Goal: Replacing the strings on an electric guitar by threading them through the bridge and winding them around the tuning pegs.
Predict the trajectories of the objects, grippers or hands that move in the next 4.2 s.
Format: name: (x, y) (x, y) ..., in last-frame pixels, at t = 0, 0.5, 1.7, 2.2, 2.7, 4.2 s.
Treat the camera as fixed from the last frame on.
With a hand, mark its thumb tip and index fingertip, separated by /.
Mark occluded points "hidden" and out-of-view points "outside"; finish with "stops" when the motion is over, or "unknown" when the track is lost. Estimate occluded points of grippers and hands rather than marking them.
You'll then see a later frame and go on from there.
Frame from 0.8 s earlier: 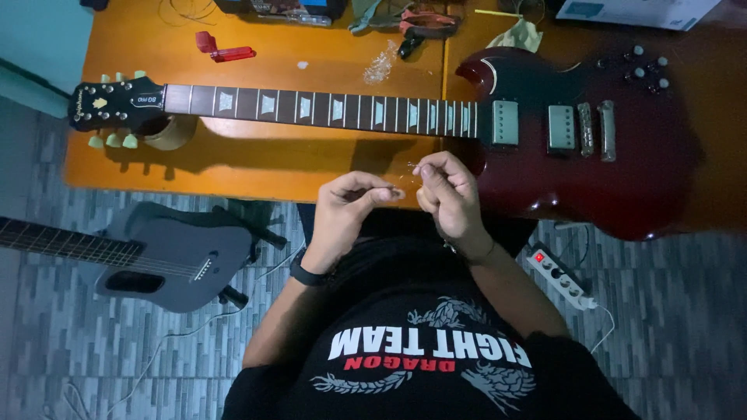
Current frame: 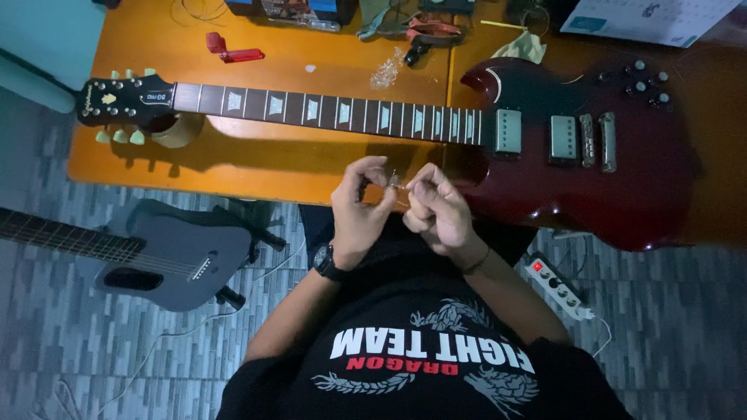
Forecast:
left hand: (393, 179)/(386, 164) (399, 185)/(402, 183) (398, 171)/(384, 170) (395, 176)/(401, 171) (397, 184)/(394, 175) (384, 163)/(383, 162)
right hand: (420, 184)/(414, 181) (412, 185)/(406, 186) (415, 189)/(408, 186) (393, 188)/(394, 182) (401, 182)/(401, 185) (402, 188)/(392, 190)

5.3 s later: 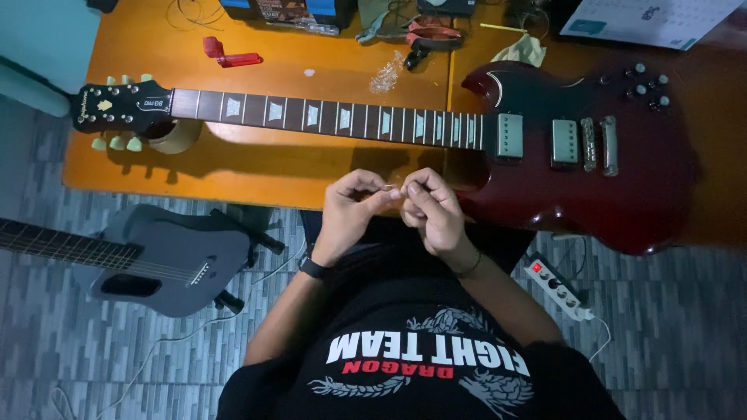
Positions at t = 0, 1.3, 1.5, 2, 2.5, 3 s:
small coiled guitar string: (396, 192) (389, 177) (374, 168) hidden hidden hidden
left hand: (398, 195)/(389, 189) (385, 174)/(384, 175) (379, 167)/(374, 161) outside outside outside
right hand: (414, 185)/(405, 187) (397, 190)/(399, 173) (402, 180)/(403, 159) (399, 195)/(393, 181) (398, 195)/(393, 187) (413, 203)/(405, 192)

